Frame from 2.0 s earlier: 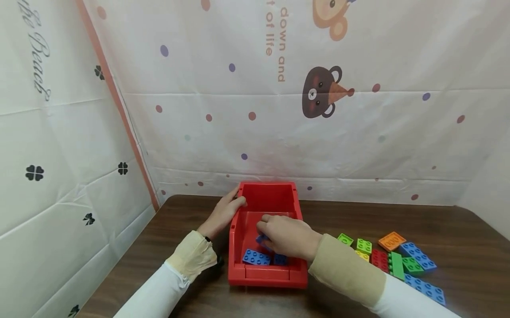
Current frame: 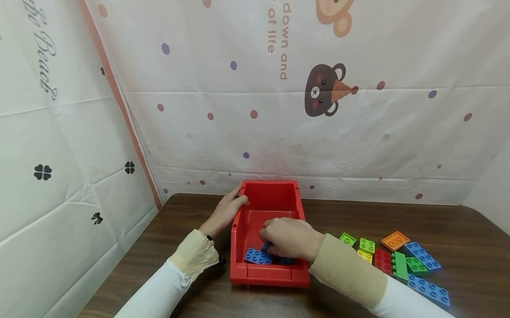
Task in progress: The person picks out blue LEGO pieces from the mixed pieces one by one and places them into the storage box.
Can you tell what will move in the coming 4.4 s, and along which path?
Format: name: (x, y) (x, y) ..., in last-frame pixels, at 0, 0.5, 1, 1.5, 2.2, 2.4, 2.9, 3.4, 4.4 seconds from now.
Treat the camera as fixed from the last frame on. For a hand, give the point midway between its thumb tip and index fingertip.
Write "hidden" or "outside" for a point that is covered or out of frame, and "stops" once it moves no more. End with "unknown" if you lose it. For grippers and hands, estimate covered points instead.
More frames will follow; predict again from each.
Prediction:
right hand: (268, 255) (269, 255) (270, 255) (269, 255) (268, 252) (268, 252) (267, 246) (276, 236) (316, 214)

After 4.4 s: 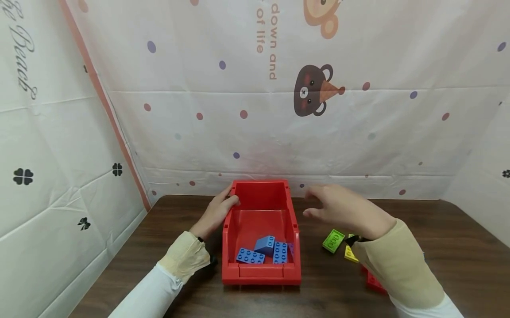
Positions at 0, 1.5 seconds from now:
right hand: (306, 211) (353, 214)

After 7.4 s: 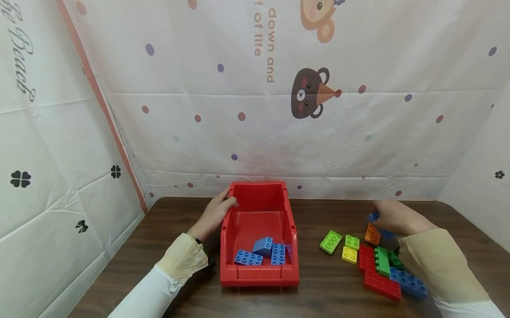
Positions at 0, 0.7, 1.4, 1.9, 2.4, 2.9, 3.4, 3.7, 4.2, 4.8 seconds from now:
blue rectangular LEGO brick: hidden (362, 209) (344, 198) (332, 191) (317, 189) (306, 186) (296, 186) (286, 185) (269, 186) (264, 194)

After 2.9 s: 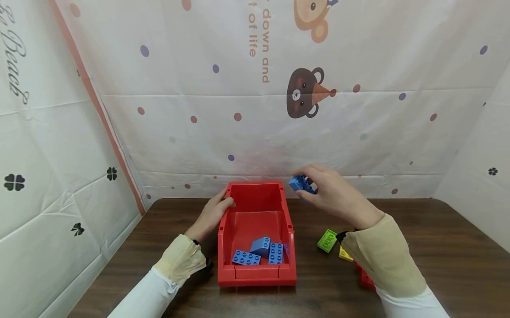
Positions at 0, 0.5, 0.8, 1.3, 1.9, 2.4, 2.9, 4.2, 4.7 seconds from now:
blue rectangular LEGO brick: (302, 185) (293, 185) (282, 185) (266, 185) (261, 193) (261, 200) (257, 206) (256, 211) (257, 216)
right hand: (298, 187) (289, 187) (278, 187) (260, 189) (255, 197) (255, 204) (252, 210) (253, 217) (253, 222)

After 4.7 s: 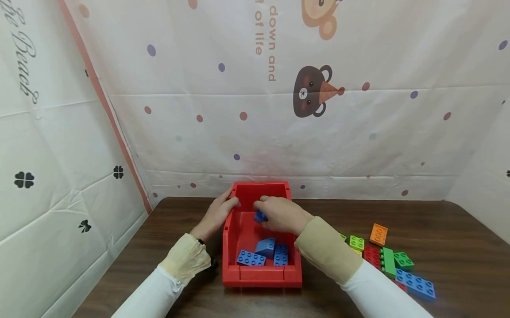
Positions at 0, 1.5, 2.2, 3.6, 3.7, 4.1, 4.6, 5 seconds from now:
blue rectangular LEGO brick: (262, 216) (265, 223) (265, 227) (267, 233) (267, 233) (267, 233) (272, 233) (272, 233)
right hand: (258, 222) (262, 230) (264, 233) (266, 236) (266, 236) (265, 235) (262, 233) (259, 231)

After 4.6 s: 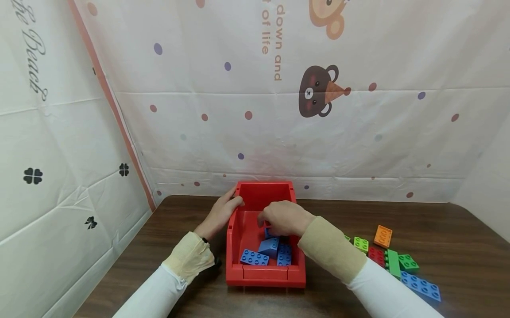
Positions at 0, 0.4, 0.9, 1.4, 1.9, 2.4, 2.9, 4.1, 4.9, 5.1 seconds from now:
right hand: (266, 233) (262, 230) (260, 227) (259, 224) (258, 219) (261, 222) (268, 224) (300, 220) (336, 230) (342, 232)

